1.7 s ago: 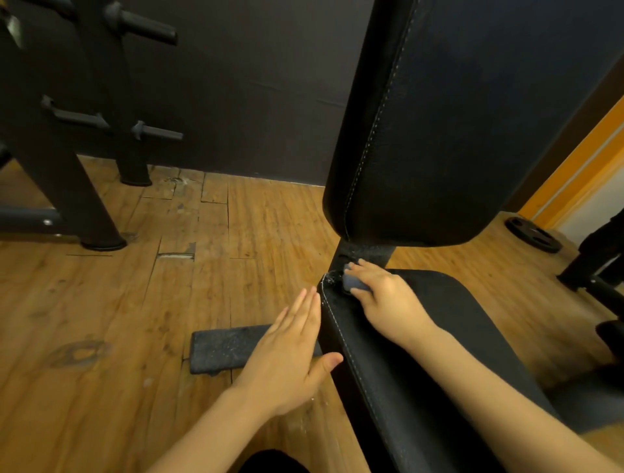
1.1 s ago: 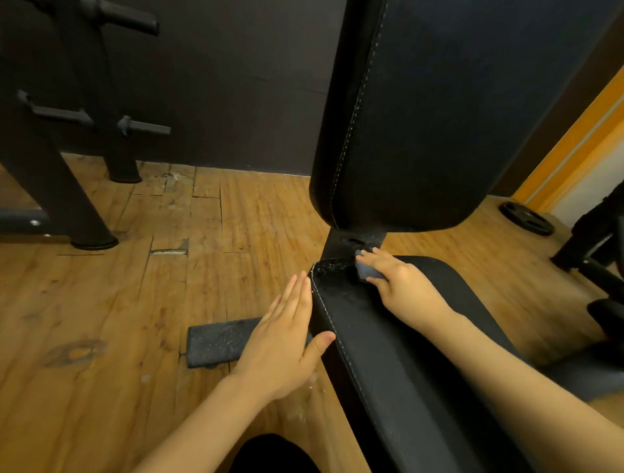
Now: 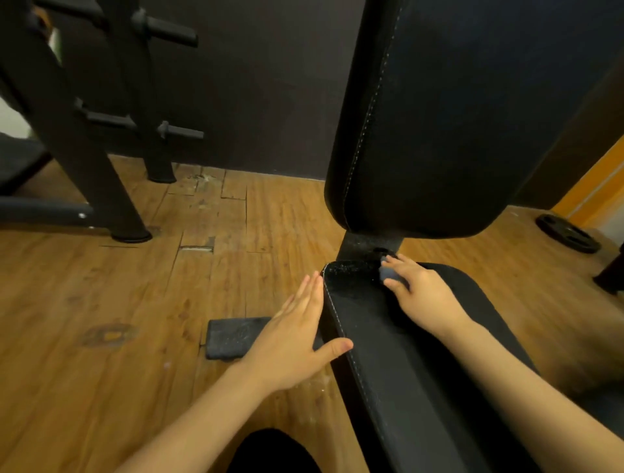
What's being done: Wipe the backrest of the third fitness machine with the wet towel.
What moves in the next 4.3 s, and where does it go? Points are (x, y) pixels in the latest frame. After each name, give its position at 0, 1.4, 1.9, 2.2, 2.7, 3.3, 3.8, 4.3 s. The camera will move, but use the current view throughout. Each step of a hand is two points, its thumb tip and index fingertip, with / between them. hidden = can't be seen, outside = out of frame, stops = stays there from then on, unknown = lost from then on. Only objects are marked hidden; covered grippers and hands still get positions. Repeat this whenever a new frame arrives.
dark blue-gray towel: (391, 274) (345, 269) (349, 276) (410, 275) (448, 273) (351, 284) (346, 282) (356, 283)
left hand: (354, 339)/(324, 267) (358, 332)/(324, 275) (358, 334)/(321, 279) (360, 330)/(326, 271) (362, 317)/(325, 263) (367, 338)/(319, 277) (363, 330)/(315, 268) (370, 330)/(327, 298)
right hand: (384, 276)/(379, 250) (341, 269)/(333, 242) (348, 279)/(336, 251) (407, 279)/(402, 253) (448, 278)/(450, 262) (349, 291)/(334, 259) (344, 292)/(329, 262) (361, 287)/(356, 257)

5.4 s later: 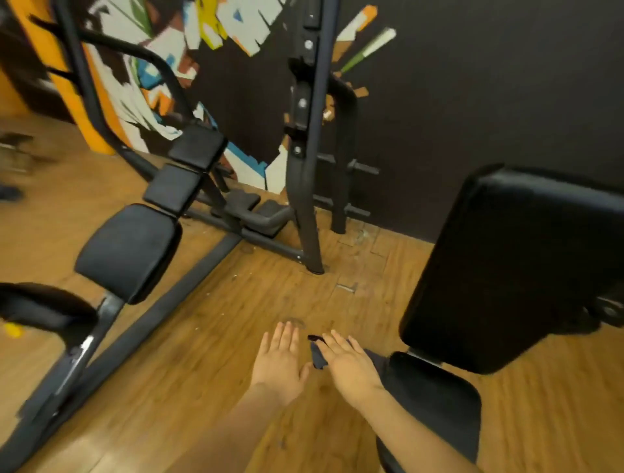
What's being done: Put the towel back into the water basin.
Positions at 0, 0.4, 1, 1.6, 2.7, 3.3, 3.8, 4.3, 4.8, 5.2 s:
dark blue-gray towel: (318, 354) (97, 388) outside outside outside outside outside outside outside outside
left hand: (310, 355)/(295, 320) (76, 399)/(47, 366) outside outside outside outside outside outside outside outside
right hand: (338, 355)/(316, 327) (110, 377)/(87, 358) outside outside outside outside outside outside outside outside

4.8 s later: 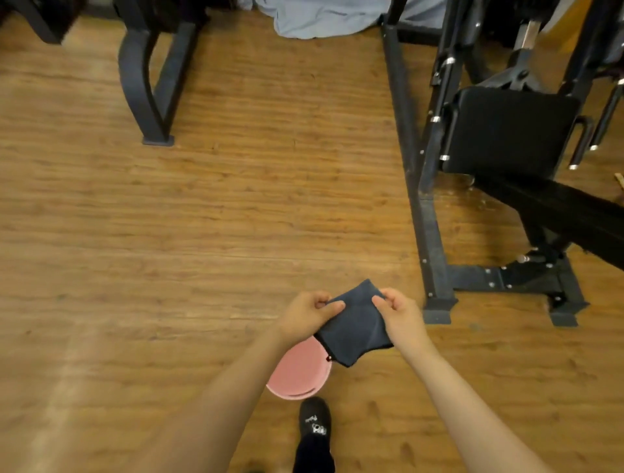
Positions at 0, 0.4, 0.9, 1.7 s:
dark blue-gray towel: (355, 324) (307, 331) (294, 326) (291, 324)
left hand: (339, 306)/(330, 317) (290, 320)/(289, 315) (277, 322)/(275, 316) (273, 314)/(271, 307)
right hand: (375, 295)/(367, 298) (318, 334)/(319, 321) (306, 325)/(308, 324) (309, 310)/(312, 305)

